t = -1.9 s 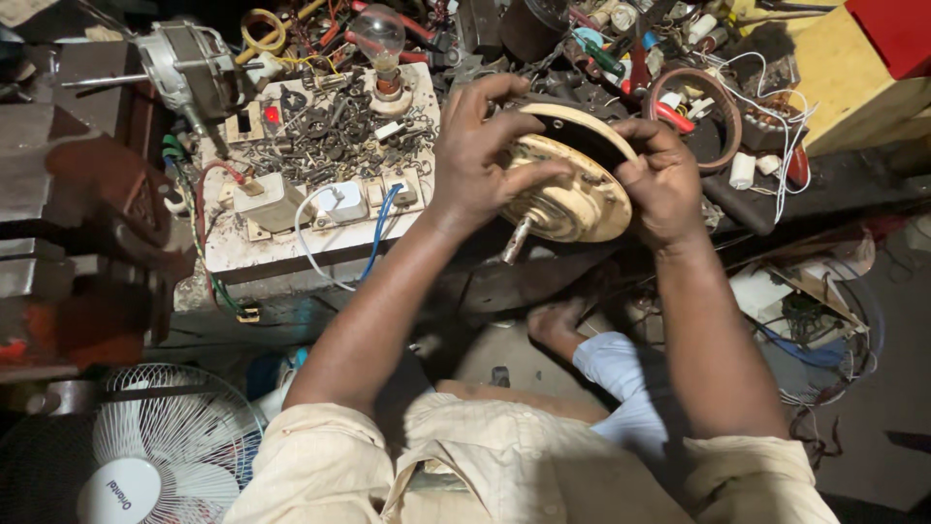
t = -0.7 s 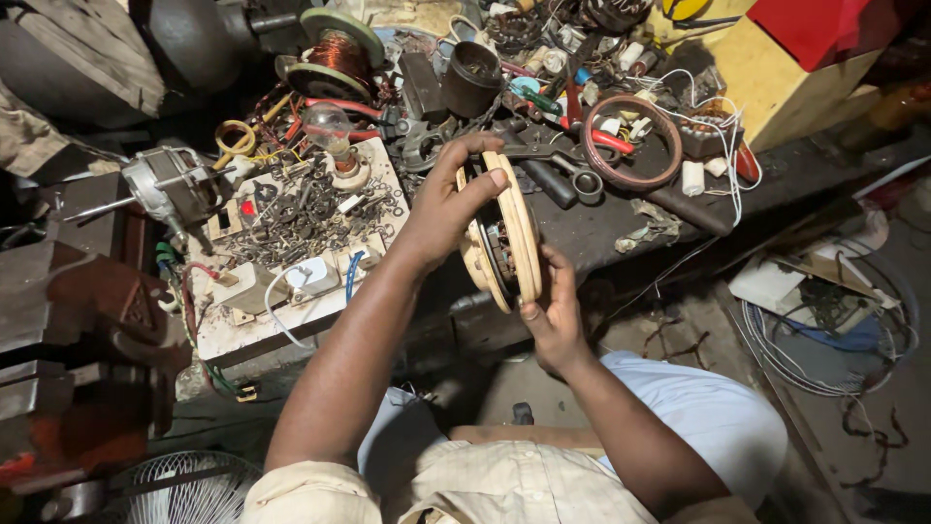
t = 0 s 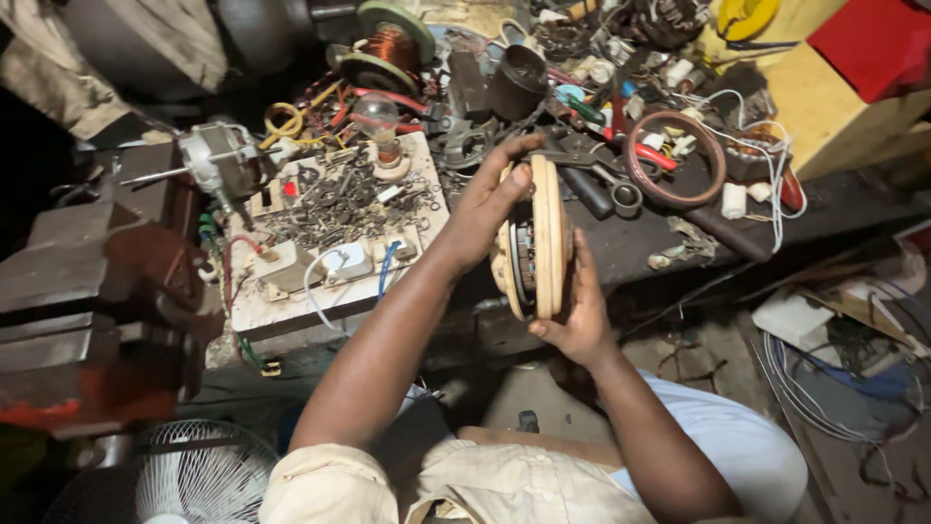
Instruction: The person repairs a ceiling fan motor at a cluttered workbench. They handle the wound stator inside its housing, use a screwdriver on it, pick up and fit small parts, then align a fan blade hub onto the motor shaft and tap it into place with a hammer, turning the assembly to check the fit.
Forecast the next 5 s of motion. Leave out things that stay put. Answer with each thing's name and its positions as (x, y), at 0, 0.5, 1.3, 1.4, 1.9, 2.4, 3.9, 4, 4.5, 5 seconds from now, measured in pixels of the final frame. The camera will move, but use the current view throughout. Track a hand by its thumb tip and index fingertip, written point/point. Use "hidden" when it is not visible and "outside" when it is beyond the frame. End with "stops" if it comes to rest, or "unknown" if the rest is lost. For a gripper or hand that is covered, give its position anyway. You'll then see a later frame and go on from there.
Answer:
cream ceiling fan motor housing: (532, 237) (525, 239) (541, 226) (544, 225) (559, 230) (568, 236) (592, 218) (582, 213) (586, 216) (607, 240)
left hand: (522, 172)/(537, 142) (472, 154)/(525, 121) (522, 120)/(575, 118) (525, 119)/(576, 117) (557, 126)/(607, 121) (579, 135)/(614, 127) (580, 282)/(567, 183) (571, 259)/(539, 184) (565, 266)/(539, 188) (575, 297)/(568, 221)
right hand: (533, 329)/(579, 229) (520, 328)/(567, 235) (513, 310)/(574, 233) (516, 307)/(574, 234) (539, 306)/(591, 247) (545, 299)/(598, 252) (653, 217)/(630, 180) (644, 217)/(634, 177) (644, 222)/(645, 173) (698, 234)/(652, 185)

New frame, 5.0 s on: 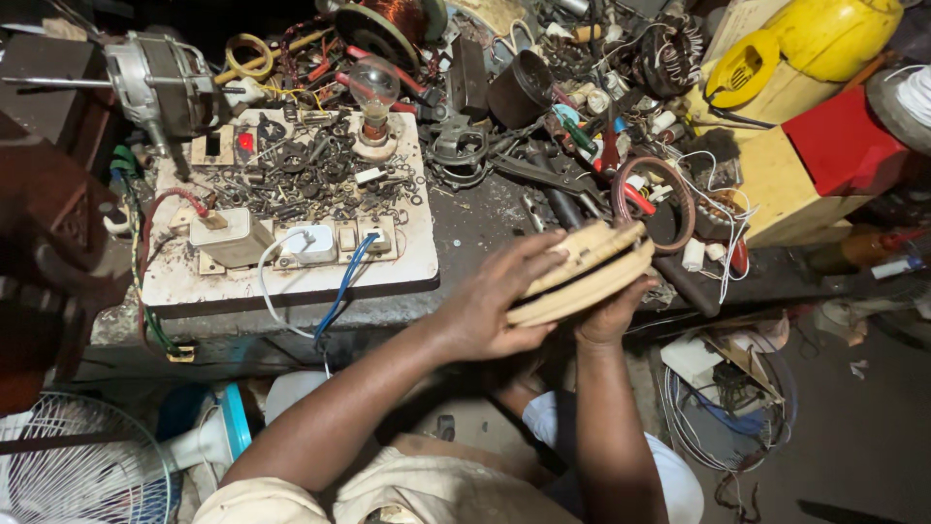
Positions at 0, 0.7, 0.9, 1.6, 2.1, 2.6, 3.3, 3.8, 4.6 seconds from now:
cream ceiling fan motor housing: (582, 274) (594, 315) (594, 312) (596, 302) (559, 300) (556, 302) (556, 298) (555, 299) (528, 224)
left hand: (548, 328)/(561, 251) (544, 386)/(592, 329) (545, 381)/(588, 318) (571, 358)/(593, 306) (556, 356)/(579, 306) (557, 358)/(567, 309) (558, 354)/(566, 302) (556, 355)/(563, 305) (539, 192)/(528, 177)
right hand: (660, 283)/(624, 226) (685, 305)/(620, 244) (670, 295)/(622, 244) (633, 253)/(622, 237) (653, 278)/(588, 238) (645, 278)/(594, 245) (651, 277)/(594, 248) (650, 281)/(592, 253) (592, 231)/(577, 220)

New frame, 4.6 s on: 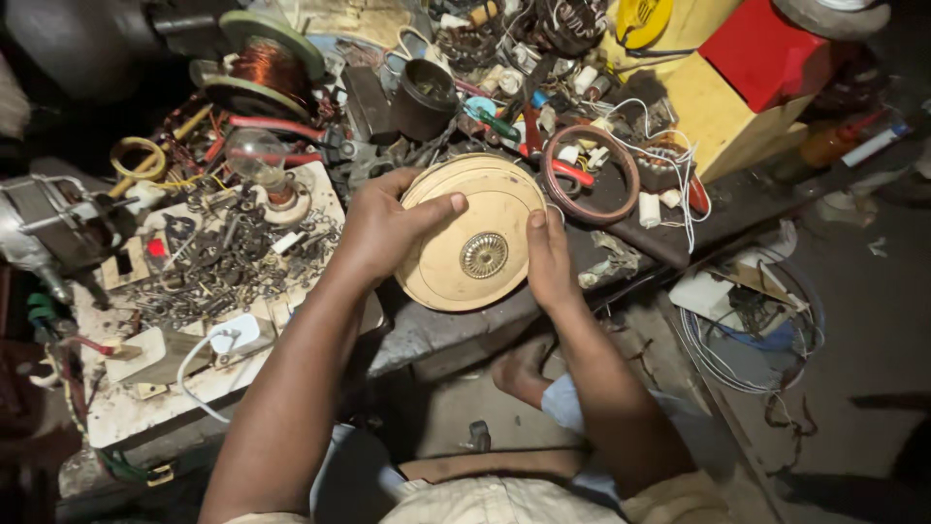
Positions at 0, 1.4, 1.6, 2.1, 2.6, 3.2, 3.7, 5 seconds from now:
black-handled hammer: hidden (477, 155) (449, 155) (523, 113) (621, 79) (535, 304) (534, 297) (461, 329)
left hand: (460, 205)/(451, 190) (443, 221)/(441, 187) (444, 218)/(442, 189) (435, 184)/(433, 183) stops
right hand: (539, 217)/(525, 208) (507, 191)/(511, 170) (507, 169)/(515, 134) (592, 135)/(590, 129) (642, 144)/(619, 118) (531, 322)/(537, 286) (518, 319)/(525, 288) (476, 355)/(485, 325)

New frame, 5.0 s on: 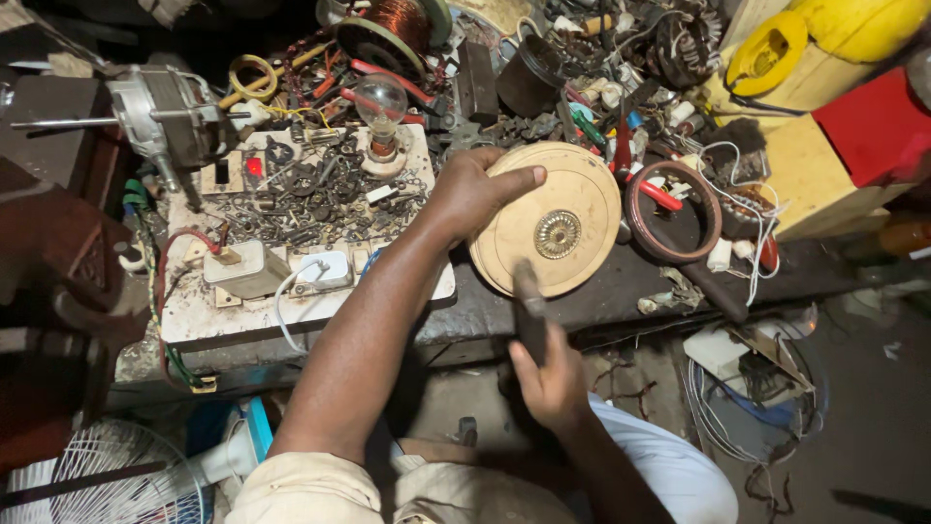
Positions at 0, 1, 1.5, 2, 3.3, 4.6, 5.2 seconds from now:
black-handled hammer: (531, 320) (585, 244) (548, 330) (610, 329) (606, 270) (613, 287) (580, 300)
right hand: (521, 351)/(534, 325) (582, 277)/(576, 275) (536, 353)/(546, 322) (595, 353)/(589, 327) (606, 295)/(594, 288) (612, 310)/(599, 301) (569, 319)/(562, 310)

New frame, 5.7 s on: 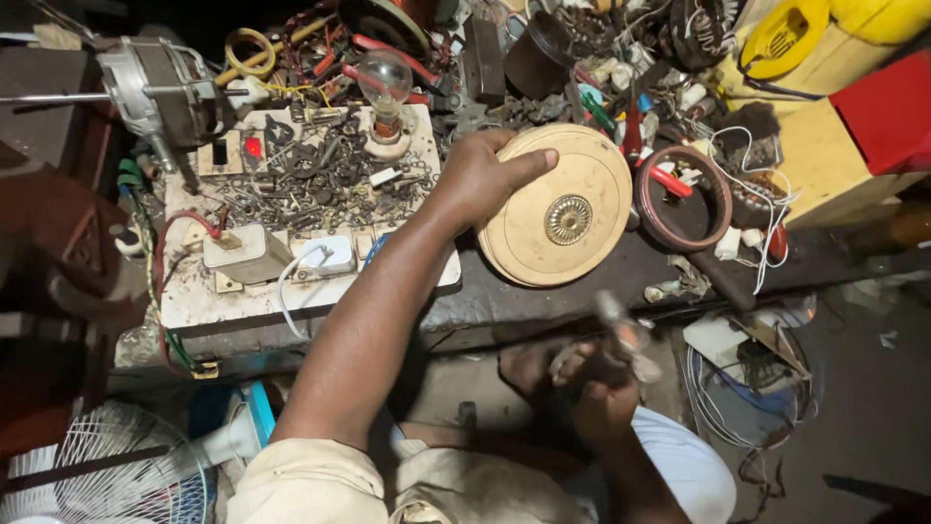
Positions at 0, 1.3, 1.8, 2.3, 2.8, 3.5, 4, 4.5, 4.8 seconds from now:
cream ceiling fan motor housing: (554, 205) (553, 206) (554, 205) (553, 206) (556, 204) (587, 245) (572, 211) (576, 213) (578, 215)
black-handled hammer: (611, 357) (621, 252) (550, 306) (603, 290) (676, 153) (590, 141) stops
left hand: (550, 162)/(536, 161) (551, 159)/(535, 160) (552, 160)/(539, 158) (553, 161)/(538, 158) (553, 161)/(539, 155) (588, 248)/(585, 183) (530, 184)/(515, 148) (537, 198)/(523, 156) (538, 202)/(524, 158)
right hand: (592, 380)/(575, 360) (622, 278)/(607, 276) (550, 336)/(560, 326) (604, 315)/(593, 309) (661, 188)/(710, 169) (650, 258)/(654, 222) (621, 239)/(650, 203) (623, 244)/(641, 212) (627, 249)/(643, 213)

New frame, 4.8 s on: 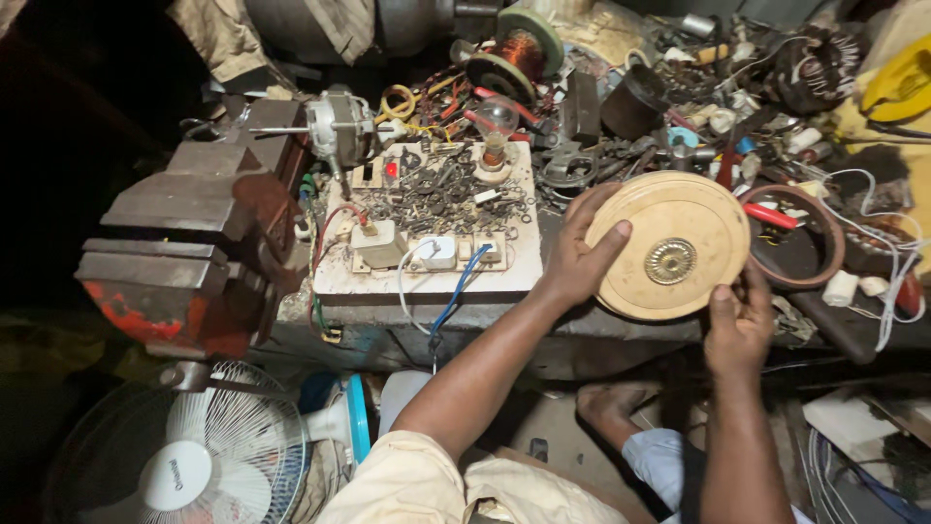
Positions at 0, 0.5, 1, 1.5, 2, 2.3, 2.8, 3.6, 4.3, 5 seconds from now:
cream ceiling fan motor housing: (668, 246) (657, 249) (661, 252) (670, 251) (672, 253) (689, 277) (642, 339) (644, 298) (647, 308) (654, 302)
left hand: (625, 228)/(615, 189) (623, 237)/(602, 189) (629, 245)/(603, 192) (636, 252)/(605, 195) (635, 249)/(608, 205) (636, 279)/(623, 219) (579, 299)/(591, 270) (583, 241)/(601, 248) (612, 278)/(602, 248) (602, 267)/(598, 238)
right hand: (720, 285)/(741, 251) (715, 274)/(743, 241) (719, 274)/(746, 241) (722, 283)/(742, 256) (733, 280)/(732, 258) (728, 327)/(750, 295) (661, 391)/(713, 370) (675, 343)/(700, 337) (682, 368)/(700, 339) (676, 371)/(702, 347)

